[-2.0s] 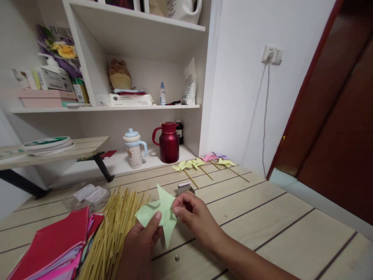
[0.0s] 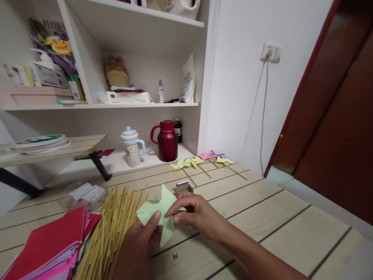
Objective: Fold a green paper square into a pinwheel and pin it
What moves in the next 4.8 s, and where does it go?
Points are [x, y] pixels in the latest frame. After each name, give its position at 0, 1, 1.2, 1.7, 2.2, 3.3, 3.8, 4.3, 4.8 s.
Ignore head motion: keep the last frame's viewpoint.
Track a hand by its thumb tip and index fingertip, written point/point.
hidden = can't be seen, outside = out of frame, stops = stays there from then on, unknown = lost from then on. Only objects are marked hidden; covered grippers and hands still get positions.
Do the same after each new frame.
green paper pinwheel: [161, 213] [164, 213] [166, 213] [162, 211] [171, 216] [170, 212] [158, 209] [155, 207] [160, 208]
left hand: [164, 211]/[165, 210] [174, 214]/[171, 216] [174, 215]/[170, 215] [167, 212]/[163, 214] [169, 217]/[166, 217] [174, 214]/[170, 216] [159, 213]/[158, 211] [162, 210]/[159, 206] [161, 213]/[164, 212]
right hand: [172, 220]/[167, 216] [173, 218]/[174, 218] [173, 220]/[175, 220] [174, 217]/[176, 182] [170, 223]/[173, 210] [170, 218]/[173, 214] [178, 193]/[177, 197] [170, 219]/[170, 212] [182, 191]/[176, 193]

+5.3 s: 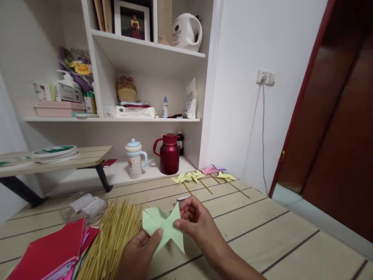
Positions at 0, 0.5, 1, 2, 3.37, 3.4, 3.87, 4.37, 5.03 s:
left hand: [166, 226]/[166, 224] [167, 229]/[166, 227] [170, 230]/[165, 232] [170, 233]/[167, 224] [167, 231]/[164, 230] [166, 230]/[163, 229] [162, 230]/[163, 225] [166, 231]/[167, 228] [163, 230]/[165, 229]
right hand: [174, 224]/[183, 212] [170, 233]/[171, 231] [174, 220]/[173, 222] [175, 235]/[170, 231] [176, 236]/[178, 228] [176, 237]/[178, 225] [173, 225]/[182, 212] [179, 226]/[170, 228] [174, 228]/[172, 230]

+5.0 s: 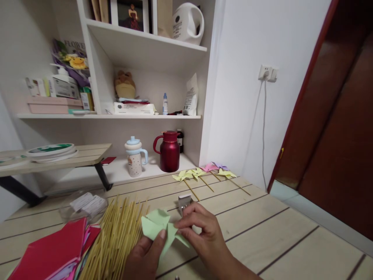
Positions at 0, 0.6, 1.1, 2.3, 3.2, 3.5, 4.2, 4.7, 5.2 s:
left hand: [166, 229]/[167, 228] [166, 233]/[164, 229] [168, 230]/[164, 228] [171, 233]/[169, 233] stops
right hand: [178, 227]/[175, 230] [170, 241]/[165, 233] [172, 239]/[170, 236] [171, 248]/[170, 238] [184, 216]/[181, 213] [182, 219]/[181, 219] [178, 242]/[170, 229] [177, 244]/[176, 242] [180, 235]/[168, 239]

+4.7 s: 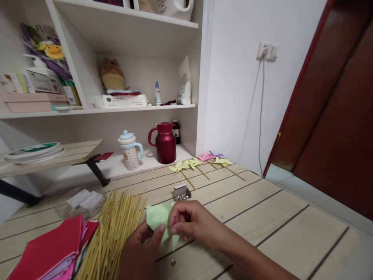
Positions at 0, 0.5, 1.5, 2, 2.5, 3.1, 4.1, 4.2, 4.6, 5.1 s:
green paper pinwheel: [161, 219] [159, 217] [168, 222] [169, 217] [169, 211] [165, 216] [149, 217] [149, 218] [153, 218] [153, 218]
left hand: [167, 223]/[165, 221] [165, 222]/[162, 223] [166, 227]/[166, 224] [160, 219]/[153, 214] unknown
right hand: [170, 233]/[170, 232] [174, 225]/[161, 230] [172, 239]/[171, 223] [172, 221]/[171, 214] [172, 212]/[173, 203] [169, 219]/[172, 207] [161, 229]/[165, 223] [160, 230]/[162, 224] [162, 229]/[155, 224] [165, 228]/[158, 230]

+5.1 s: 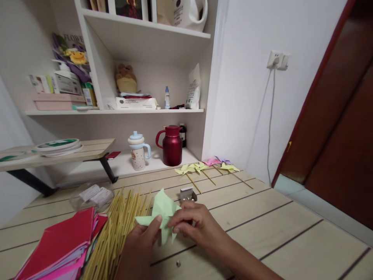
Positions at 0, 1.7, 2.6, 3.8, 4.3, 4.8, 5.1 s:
right hand: [173, 227]/[167, 227] [171, 219]/[168, 223] [176, 225]/[165, 227] [177, 227]/[166, 228] [175, 226]/[170, 231] [174, 225]/[176, 227] [174, 220]/[172, 225]

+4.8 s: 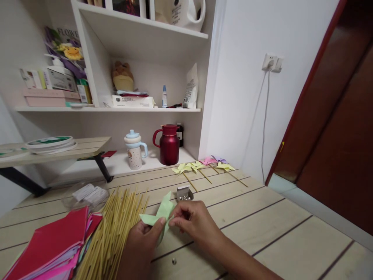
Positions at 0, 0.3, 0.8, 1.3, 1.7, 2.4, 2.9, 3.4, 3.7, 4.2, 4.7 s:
green paper pinwheel: [162, 216] [161, 217] [158, 212] [159, 213] [160, 213] [161, 214] [162, 214] [165, 213] [166, 213] [174, 220] [168, 215]
left hand: [165, 217]/[167, 220] [163, 216]/[162, 226] [162, 214]/[159, 228] [163, 214]/[163, 226] [165, 216]/[164, 228] [165, 216]/[165, 222] [166, 218]/[165, 226] [170, 218]/[167, 220] [169, 218]/[165, 218] [175, 221]/[172, 223] [175, 218]/[171, 225]
right hand: [170, 223]/[172, 225] [170, 218]/[168, 223] [168, 227]/[164, 227] [174, 220]/[163, 223] [170, 223]/[167, 227] [173, 223]/[168, 226] [169, 223]/[170, 225] [172, 222]/[173, 226] [169, 222]/[173, 227] [186, 186]/[180, 193] [174, 210]/[180, 206]

